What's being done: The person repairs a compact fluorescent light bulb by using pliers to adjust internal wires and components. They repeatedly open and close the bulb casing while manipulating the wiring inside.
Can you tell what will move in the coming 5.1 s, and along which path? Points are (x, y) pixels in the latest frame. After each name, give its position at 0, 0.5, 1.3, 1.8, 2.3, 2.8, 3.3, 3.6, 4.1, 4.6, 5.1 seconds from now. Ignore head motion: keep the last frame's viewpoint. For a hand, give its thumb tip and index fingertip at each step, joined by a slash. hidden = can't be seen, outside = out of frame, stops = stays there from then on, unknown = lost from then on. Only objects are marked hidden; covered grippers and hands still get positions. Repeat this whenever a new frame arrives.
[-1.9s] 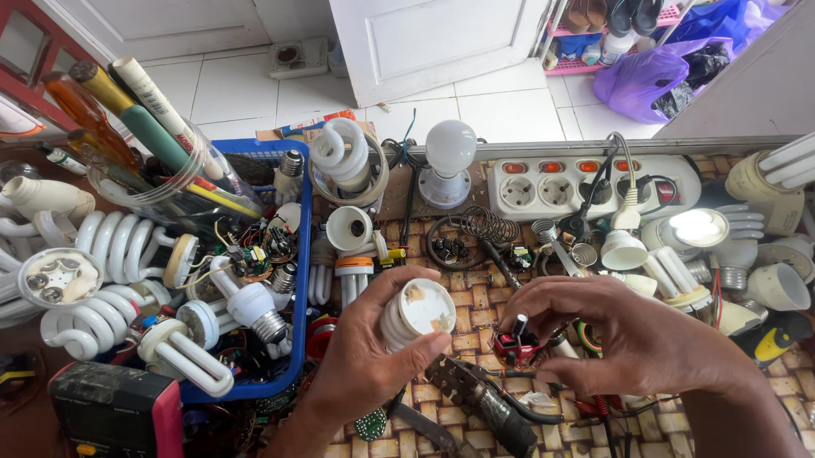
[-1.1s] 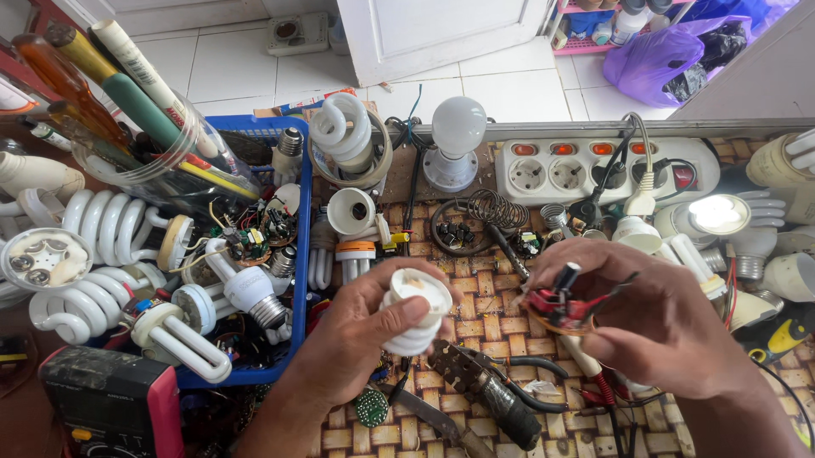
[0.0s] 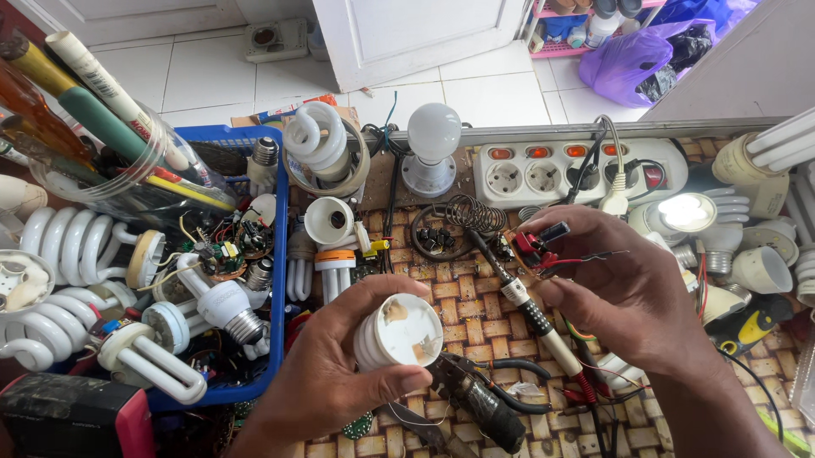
white spiral fluorescent bulb with open casing: (399, 336) (393, 312) (417, 335) (418, 337) (426, 340) (425, 349) (421, 345) stops
small round circuit board with red parts: (535, 249) (473, 299) (472, 320) (457, 331) (486, 314) (468, 349) (464, 348) (462, 346) (460, 343) (456, 337) (449, 332)
left hand: (426, 380)/(422, 299) (421, 328)/(417, 284) (452, 360)/(450, 300) (466, 379)/(454, 299) (454, 371)/(456, 306) (471, 387)/(474, 321) (468, 379)/(465, 316) (473, 382)/(467, 312) (468, 379)/(458, 309) (475, 361)/(455, 300) (465, 359)/(449, 299)
right hand: (538, 288)/(534, 238) (479, 324)/(475, 287) (481, 353)/(476, 300) (469, 362)/(459, 320) (502, 348)/(477, 290) (481, 368)/(455, 340) (474, 382)/(458, 345) (476, 371)/(463, 339) (469, 364)/(460, 336) (468, 360)/(455, 329) (460, 345)/(454, 336)

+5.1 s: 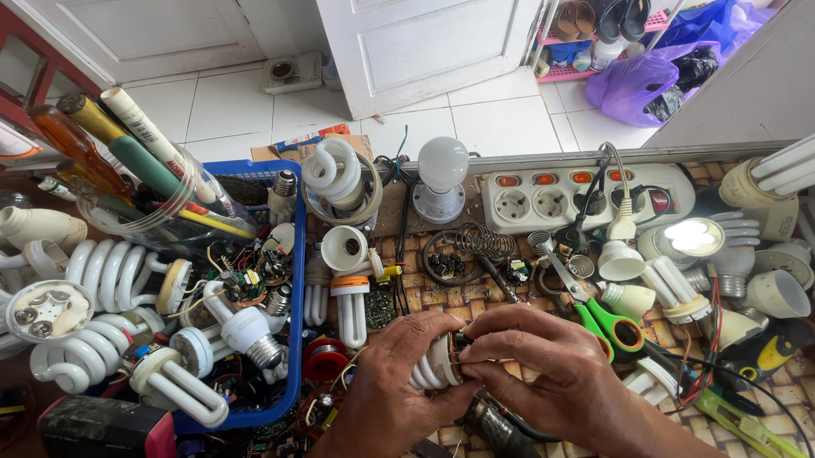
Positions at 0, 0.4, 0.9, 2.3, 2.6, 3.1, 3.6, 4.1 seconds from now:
white spiral fluorescent bulb with open casing: (436, 363) (422, 349) (401, 344) (403, 342) (423, 352) (428, 354) stops
small round circuit board with red parts: (460, 354) (450, 341) (433, 334) (434, 334) (457, 347) (461, 349) stops
black-handled needle-nose pliers: (514, 420) (514, 420) (493, 364) (524, 356) stops
left hand: (477, 381)/(459, 321) (467, 365)/(442, 309) (454, 360)/(427, 304) (452, 357)/(424, 303) (478, 369)/(448, 314) (478, 371)/(453, 315) stops
right hand: (470, 367)/(465, 358) (489, 348)/(488, 343) (512, 376)/(517, 376) (493, 361)/(507, 347) (486, 363)/(482, 318) (482, 357)/(482, 337) stops

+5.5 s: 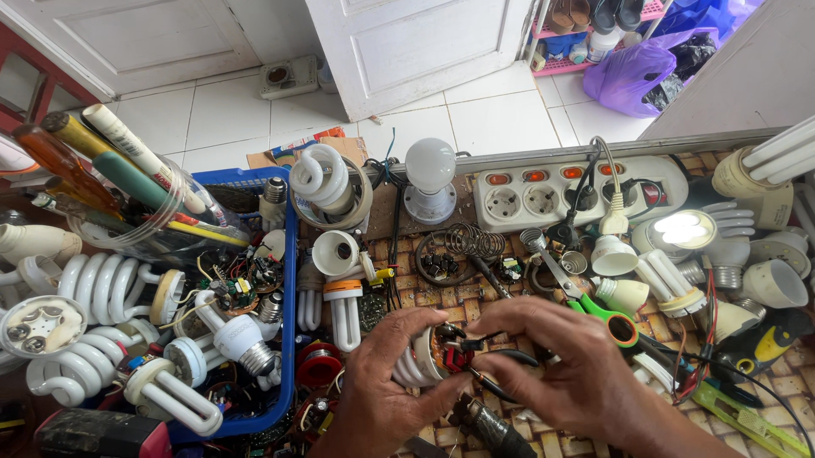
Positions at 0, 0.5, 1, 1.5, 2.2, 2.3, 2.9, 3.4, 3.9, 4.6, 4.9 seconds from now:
white spiral fluorescent bulb with open casing: (418, 359) (400, 349) (380, 341) (367, 332) (398, 338) (396, 338) (398, 337) (402, 338) (402, 338) (408, 340) (409, 341)
small round circuit board with red parts: (453, 351) (422, 335) (394, 316) (397, 312) (417, 325) (415, 325) (418, 325) (423, 326) (423, 326) stops
black-handled needle-nose pliers: (499, 368) (468, 360) (475, 369) (474, 349) (450, 327) (450, 326) (457, 323) (456, 329) (454, 325) (461, 329) (461, 326)
left hand: (465, 375)/(443, 320) (432, 361)/(422, 311) (394, 340)/(393, 293) (416, 325)/(371, 286) (434, 334)/(401, 297) (434, 333)/(401, 296) (434, 334)/(399, 295) (437, 339)/(405, 298) (439, 340)/(407, 298) (443, 344)/(412, 300) (445, 341)/(414, 300)
right hand: (478, 364)/(476, 333) (488, 365)/(485, 360) (482, 382)/(500, 382) (488, 375)/(494, 369) (472, 340)/(488, 330) (473, 338)/(490, 332) (476, 336)/(492, 330) (476, 340)/(506, 343) (476, 338)/(490, 331) (476, 340)/(505, 344) (474, 337)/(506, 345)

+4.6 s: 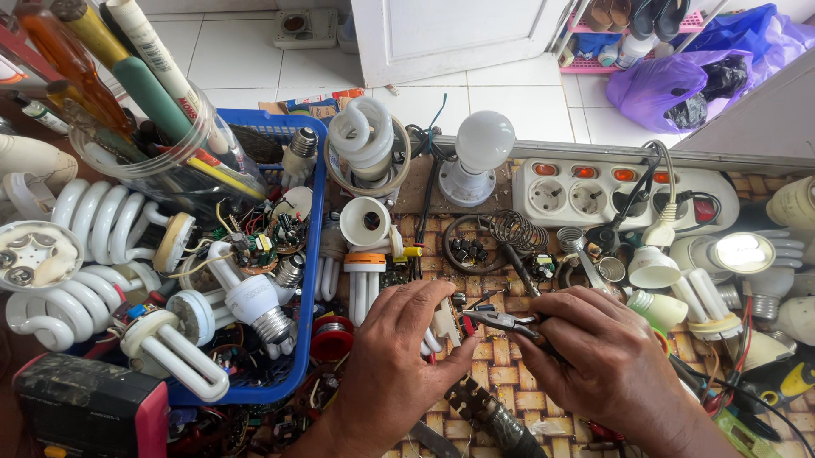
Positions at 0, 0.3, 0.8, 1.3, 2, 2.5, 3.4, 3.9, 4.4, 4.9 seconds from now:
right hand: (515, 337)/(545, 345) (513, 333)/(545, 347) (508, 339)/(538, 344) (510, 345)/(540, 345) (508, 338)/(528, 337) (510, 342)/(534, 349) (516, 340)/(545, 351) (515, 345)/(549, 354) (509, 340)/(534, 354) (509, 338)/(536, 345)

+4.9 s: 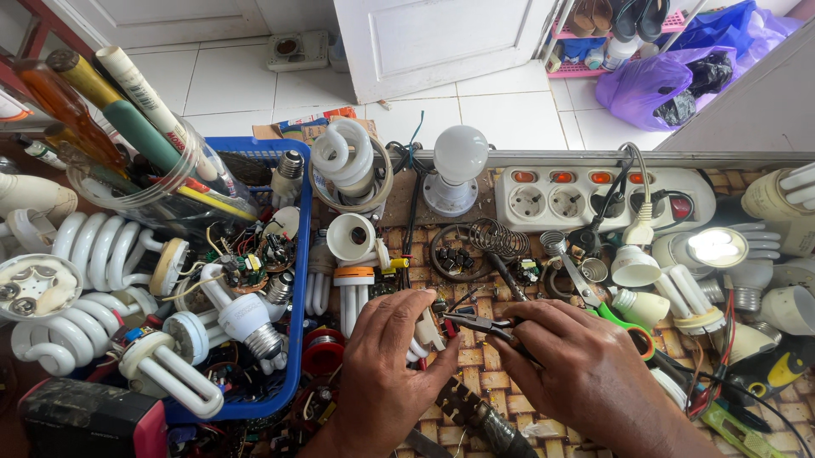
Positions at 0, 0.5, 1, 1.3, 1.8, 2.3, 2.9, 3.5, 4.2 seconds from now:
white spiral fluorescent bulb with open casing: (424, 336) (426, 336) (425, 336) (432, 340) (424, 337) (431, 341) (428, 341) (406, 331) (392, 325)
small round circuit board with red parts: (446, 321) (447, 322) (447, 322) (454, 328) (449, 322) (453, 329) (454, 327) (439, 313) (421, 306)
black-handled needle-nose pliers: (490, 327) (490, 328) (490, 341) (492, 330) (489, 337) (490, 332) (519, 346) (480, 337) (480, 341)
left hand: (460, 330)/(434, 295) (460, 334)/(435, 297) (454, 337)/(432, 293) (468, 344)/(444, 300) (463, 341)/(436, 297) (463, 346)/(444, 301) (464, 340)/(445, 302) (442, 338)/(416, 289) (437, 317)/(400, 282)
right hand: (492, 343)/(518, 349) (493, 342)/(526, 354) (495, 352)/(525, 363) (498, 343)/(522, 348) (493, 351)/(525, 353) (500, 340)/(526, 341) (499, 357)/(545, 385) (494, 351)/(506, 340) (493, 350)/(519, 358)

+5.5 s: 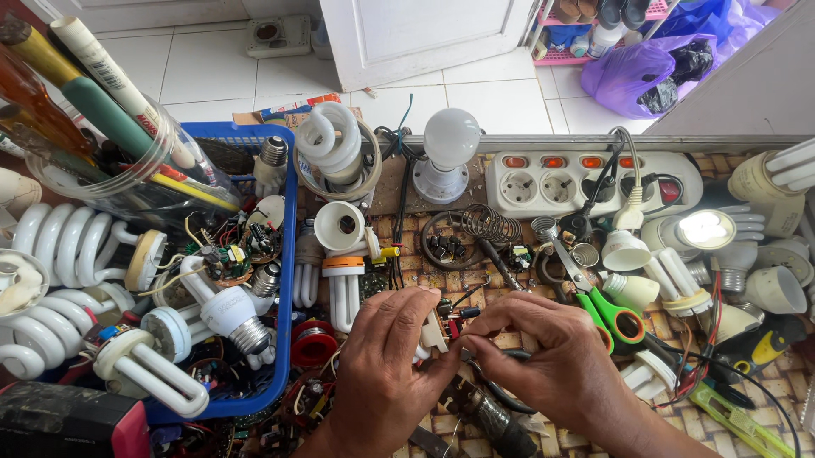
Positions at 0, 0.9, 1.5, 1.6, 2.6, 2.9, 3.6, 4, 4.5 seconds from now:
white spiral fluorescent bulb with open casing: (429, 336) (427, 330) (437, 339) (436, 337) (440, 337) (429, 336) (403, 327) (391, 329) (380, 330)
small round circuit board with red parts: (452, 323) (445, 317) (451, 324) (451, 322) (455, 325) (447, 322) (435, 309) (426, 307) (413, 306)
black-handled needle-nose pliers: (494, 378) (494, 378) (494, 378) (494, 378) (494, 378) (494, 378) (479, 362) (516, 421) (468, 382)
left hand: (466, 335)/(435, 295) (444, 331)/(427, 292) (460, 333)/(437, 296) (455, 331)/(435, 296) (464, 334)/(436, 298) (458, 330)/(427, 296) (449, 323)/(413, 282) (439, 325)/(401, 284) (427, 324)/(387, 281)
right hand: (467, 341)/(467, 338) (446, 347)/(452, 338) (457, 327)/(469, 334) (453, 334)/(466, 337) (460, 335)/(467, 338) (449, 339)/(459, 340) (496, 370)/(514, 362) (536, 410)/(564, 403) (493, 378)/(493, 396)

